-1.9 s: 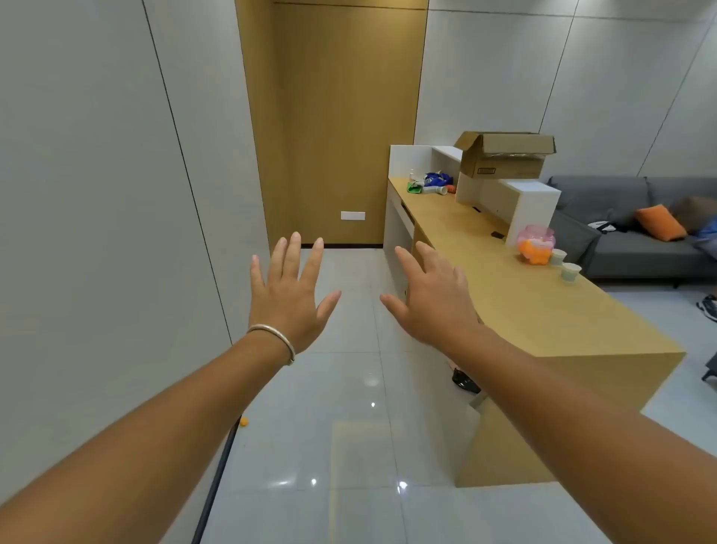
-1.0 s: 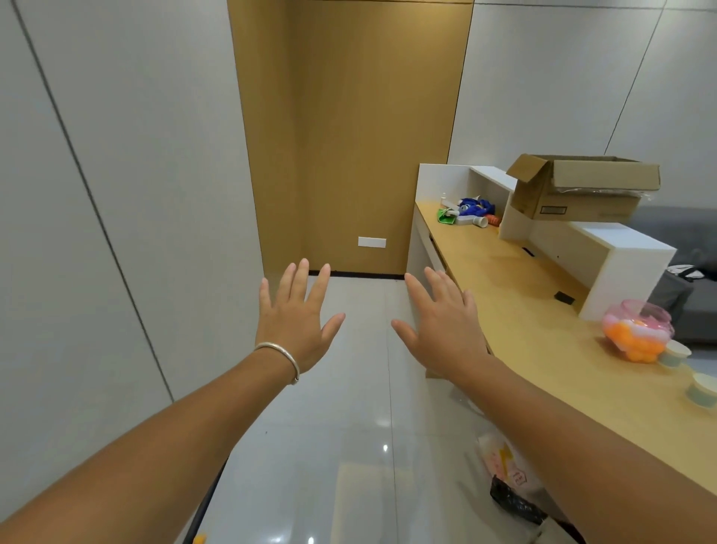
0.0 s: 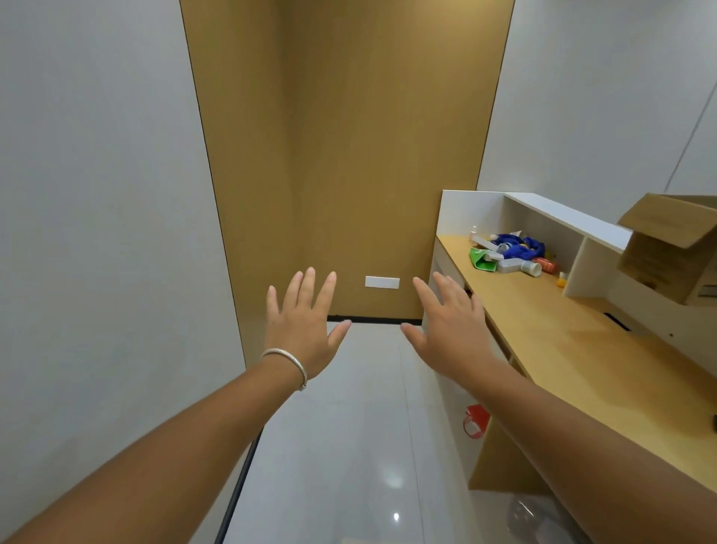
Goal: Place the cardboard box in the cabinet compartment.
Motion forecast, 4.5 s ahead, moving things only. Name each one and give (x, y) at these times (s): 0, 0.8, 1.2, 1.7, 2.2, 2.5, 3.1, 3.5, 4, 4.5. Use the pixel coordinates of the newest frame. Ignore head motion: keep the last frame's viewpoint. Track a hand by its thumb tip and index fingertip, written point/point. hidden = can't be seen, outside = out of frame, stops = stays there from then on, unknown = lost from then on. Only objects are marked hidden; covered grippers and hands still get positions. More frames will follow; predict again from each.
open cardboard box: (676, 249) (676, 249) (676, 249) (676, 249) (676, 249) (676, 249) (676, 249) (701, 237) outside (637, 236)
left hand: (347, 315)/(330, 269) (367, 223)/(358, 201) (358, 202)/(350, 186) (372, 192)/(366, 178) (429, 187)/(428, 174) (477, 193)/(481, 180) (562, 207)/(579, 192) (624, 208)/(651, 184) (648, 216)/(653, 210) (563, 224)/(564, 220)
right hand: (402, 318)/(417, 273) (394, 231)/(402, 209) (386, 215)/(394, 197) (396, 199)/(402, 185) (444, 196)/(453, 184) (491, 201)/(505, 190) (573, 211)/(598, 196) (649, 210)/(686, 188) (668, 226)/(698, 215) (581, 234)/(595, 230)

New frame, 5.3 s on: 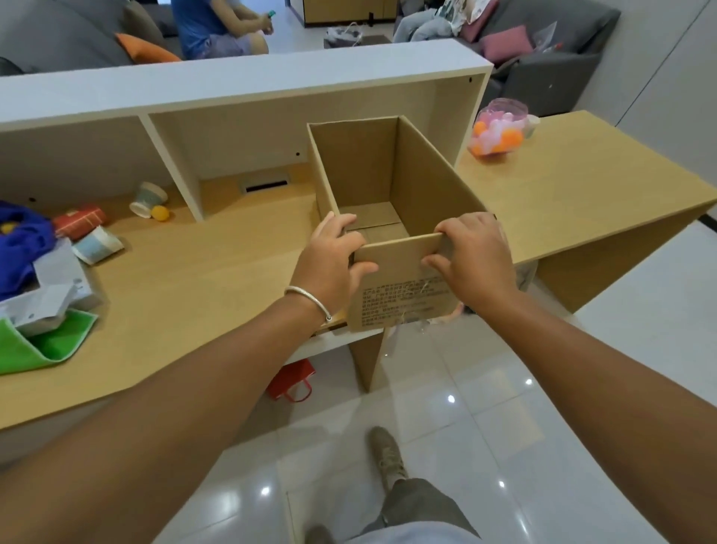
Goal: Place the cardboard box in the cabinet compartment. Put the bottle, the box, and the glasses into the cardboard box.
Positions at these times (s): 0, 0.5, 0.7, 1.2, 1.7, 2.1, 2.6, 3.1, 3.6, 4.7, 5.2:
open cardboard box: (387, 219) (387, 165) (390, 156) (342, 167) (263, 202) stops
small pink bottle with white cap: outside outside outside outside outside outside outside outside outside (34, 167) (205, 133)
white rectangular carton: (34, 308) (34, 308) (34, 308) (34, 308) (34, 308) (34, 308) (34, 308) outside (6, 327) (120, 170) (258, 166)
left hand: (373, 264)/(364, 256) (379, 219)/(372, 216) (378, 209)/(371, 207) (334, 230)/(323, 233) (239, 275)/(229, 240) (71, 347)/(43, 309) outside outside outside (49, 170)/(42, 163) (219, 135)/(214, 125)
right hand: (422, 255)/(437, 234) (420, 214)/(424, 200) (416, 208)/(423, 193) (371, 226)/(377, 211) (240, 257)/(260, 233) (90, 310)/(103, 271) (22, 333)/(25, 294) (15, 329)/outside (21, 327)/outside (146, 212)/(137, 161) (267, 198)/(284, 151)

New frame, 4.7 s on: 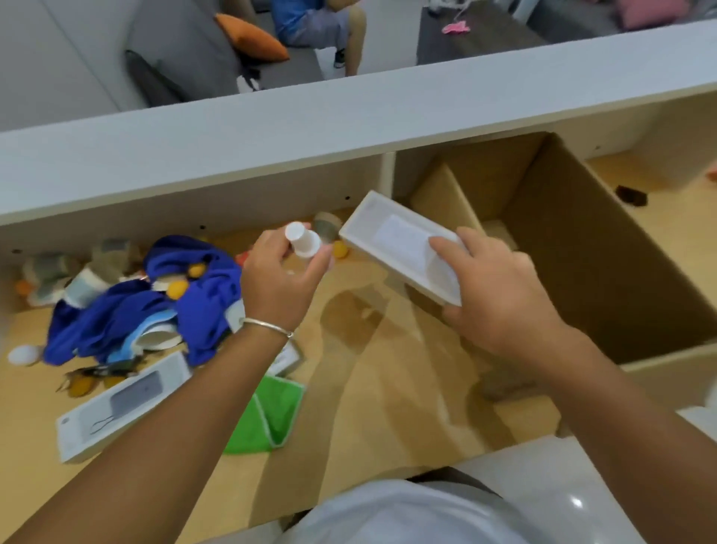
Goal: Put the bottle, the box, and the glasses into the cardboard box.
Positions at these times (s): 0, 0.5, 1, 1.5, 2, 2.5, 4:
small pink bottle with white cap: (304, 241) (537, 199) (524, 312) hidden hidden hidden hidden
white rectangular carton: (409, 247) (606, 252) (569, 336) stops
white box with product picture: (123, 406) (123, 406) (123, 406) (123, 406) (123, 406) (159, 389) (513, 205)
green cloth: (264, 415) (264, 415) (264, 415) (264, 415) (264, 415) (225, 423) (547, 293)
left hand: (326, 248)/(311, 235) (559, 204)/(535, 183) (515, 244)/(504, 224) (288, 335)/(277, 317) (155, 422)/(135, 388) (151, 425)/(125, 387) (501, 222)/(497, 169)
right hand: (438, 305)/(432, 236) (604, 292)/(638, 223) (561, 295)/(576, 242) (351, 308)/(351, 260) (226, 428)/(211, 379) (235, 422)/(218, 412) (584, 261)/(612, 210)

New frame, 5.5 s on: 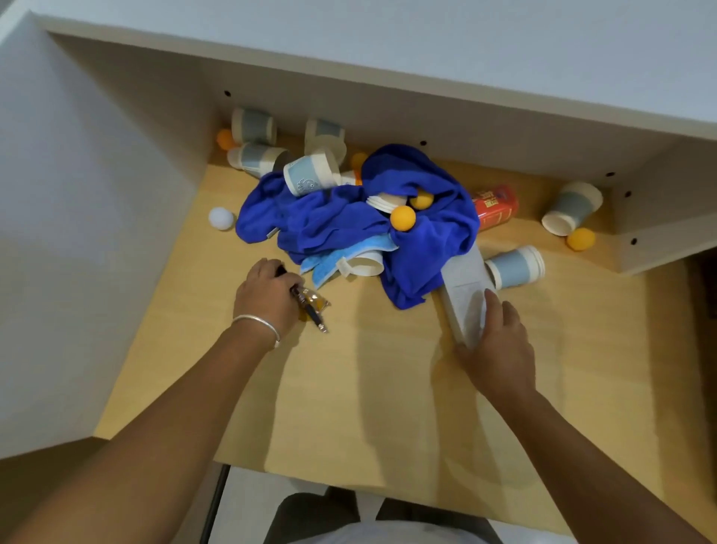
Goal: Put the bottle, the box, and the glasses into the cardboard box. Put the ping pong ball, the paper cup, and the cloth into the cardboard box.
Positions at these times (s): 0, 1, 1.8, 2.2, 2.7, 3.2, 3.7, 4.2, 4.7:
amber glasses with a black pen: (308, 303) (573, 313) outside outside hidden hidden hidden hidden hidden
white box with barcode: (468, 294) (659, 310) outside stops
white ping pong ball: (221, 219) (221, 219) (221, 219) (221, 219) (221, 219) (221, 219) (221, 219) (221, 219) (247, 216)
left hand: (290, 299)/(298, 285) (565, 292)/(573, 282) outside outside outside (396, 307)/(389, 273) (327, 243)/(311, 207) (334, 241)/(323, 206) (238, 216)/(228, 195)
right hand: (456, 346)/(491, 291) outside outside outside outside (523, 316)/(546, 264) (410, 236)/(425, 197) (398, 221)/(407, 201) (414, 209)/(432, 184)

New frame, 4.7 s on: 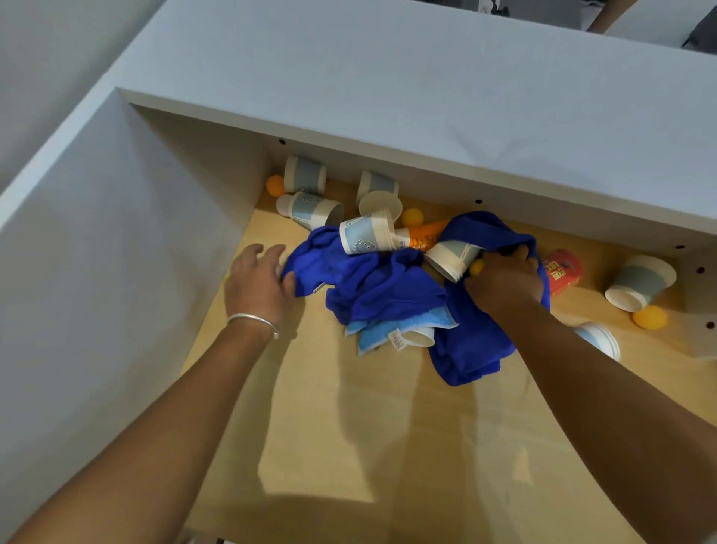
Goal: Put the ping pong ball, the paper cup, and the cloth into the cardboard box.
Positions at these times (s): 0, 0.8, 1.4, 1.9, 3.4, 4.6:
white ping pong ball: (300, 274) (369, 285) outside outside hidden hidden
pair of orange ping pong balls: (478, 268) (537, 318) outside outside hidden hidden
blue and white paper cup: (598, 342) (598, 342) (598, 342) (598, 342) (589, 348) outside
blue and white paper cup: (640, 283) (640, 283) (640, 283) (640, 283) (636, 281) outside
left hand: (288, 273)/(279, 249) (382, 296)/(370, 261) outside outside (584, 369)/(588, 316) outside
right hand: (471, 275)/(491, 249) (509, 337)/(526, 304) outside outside (633, 301)/(656, 253) outside

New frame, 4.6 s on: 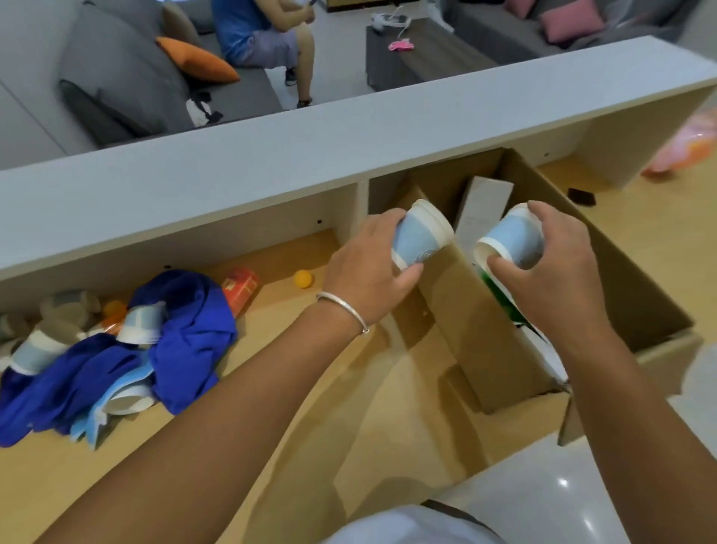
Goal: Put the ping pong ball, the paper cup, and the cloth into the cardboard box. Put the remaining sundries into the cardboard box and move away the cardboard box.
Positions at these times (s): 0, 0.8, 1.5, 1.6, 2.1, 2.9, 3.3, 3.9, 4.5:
orange ping pong ball: (303, 278) (303, 278) (303, 278) (303, 278) (304, 297) (363, 262) (533, 238) hidden hidden
blue cloth: (188, 334) (188, 334) (188, 334) (202, 321) (195, 328) (239, 287) (400, 180) (495, 269) hidden
left hand: (427, 263)/(407, 213) (247, 362)/(223, 320) (203, 345)/(173, 308) (214, 340)/(184, 303) (180, 331)/(190, 315) (202, 246)/(222, 220) (374, 115)/(396, 90) (436, 227)/(431, 196) (161, 383)/(142, 356)
right hand: (491, 255)/(532, 199) (347, 315)/(365, 265) (290, 300)/(294, 269) (294, 294)/(294, 264) (299, 306)/(292, 291) (339, 277)/(340, 240) (509, 248)/(527, 206) (545, 284)/(568, 244) (272, 332)/(278, 285)

